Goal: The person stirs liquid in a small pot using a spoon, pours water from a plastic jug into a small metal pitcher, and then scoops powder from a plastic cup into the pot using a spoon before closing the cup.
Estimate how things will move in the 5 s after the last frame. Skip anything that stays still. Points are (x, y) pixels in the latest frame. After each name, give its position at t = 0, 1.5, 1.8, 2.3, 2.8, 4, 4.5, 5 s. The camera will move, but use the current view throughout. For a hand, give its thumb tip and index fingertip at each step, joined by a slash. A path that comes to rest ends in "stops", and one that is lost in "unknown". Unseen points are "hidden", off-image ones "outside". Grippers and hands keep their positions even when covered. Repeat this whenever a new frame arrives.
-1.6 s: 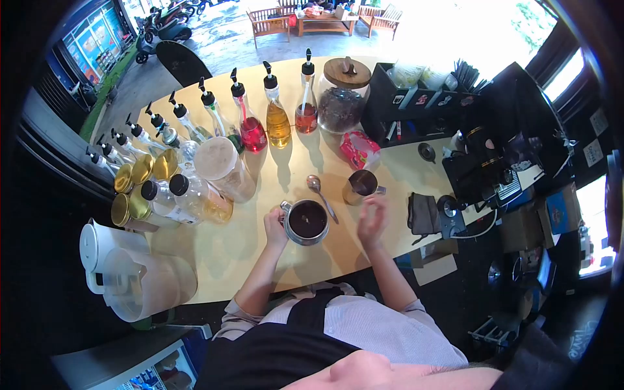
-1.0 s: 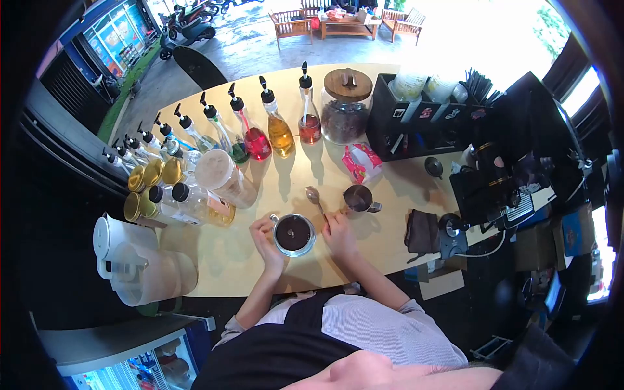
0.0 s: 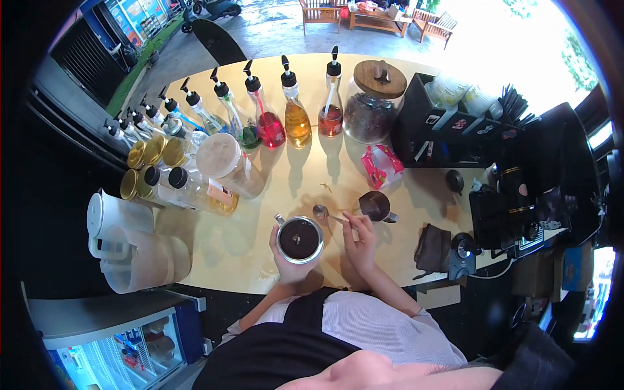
metal spoon: (334, 217) (317, 233) stops
left hand: (322, 251)/(278, 224) (317, 244)/(293, 221) stops
right hand: (346, 221)/(346, 210) (338, 237)/(336, 232) (336, 236)/(334, 230) (334, 239)/(333, 234) (334, 240)/(332, 233) (333, 245)/(331, 235) stops

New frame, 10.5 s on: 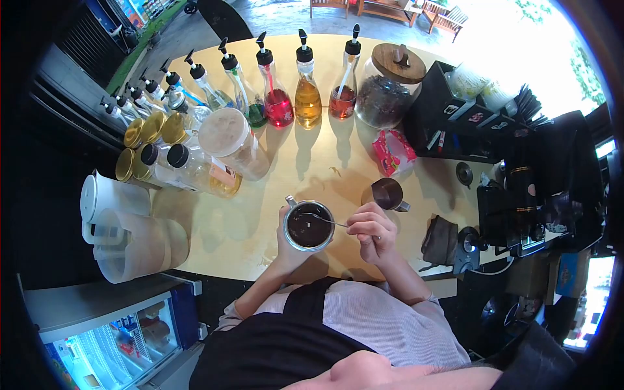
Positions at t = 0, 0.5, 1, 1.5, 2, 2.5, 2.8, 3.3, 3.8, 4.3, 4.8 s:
right hand: (353, 231)/(350, 225) (354, 231)/(350, 224) (355, 231)/(350, 225) (350, 229)/(351, 224) (366, 237)/(362, 225) (348, 245)/(352, 227) (359, 253)/(361, 228) (380, 244)/(371, 226) (372, 252)/(366, 231) (356, 244)/(350, 230) (356, 247)/(349, 232)

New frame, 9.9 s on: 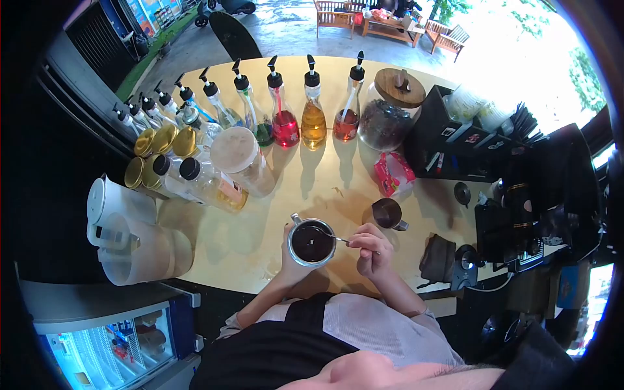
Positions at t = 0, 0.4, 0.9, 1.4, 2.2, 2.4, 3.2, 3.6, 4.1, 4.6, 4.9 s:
right hand: (357, 250)/(353, 237) (352, 244)/(353, 239) (351, 240)/(355, 236) (353, 244)/(353, 242) (357, 246)/(354, 239) (357, 245)/(354, 240) (349, 248)/(350, 243) (350, 251)/(348, 245) (353, 253)/(350, 246) stops

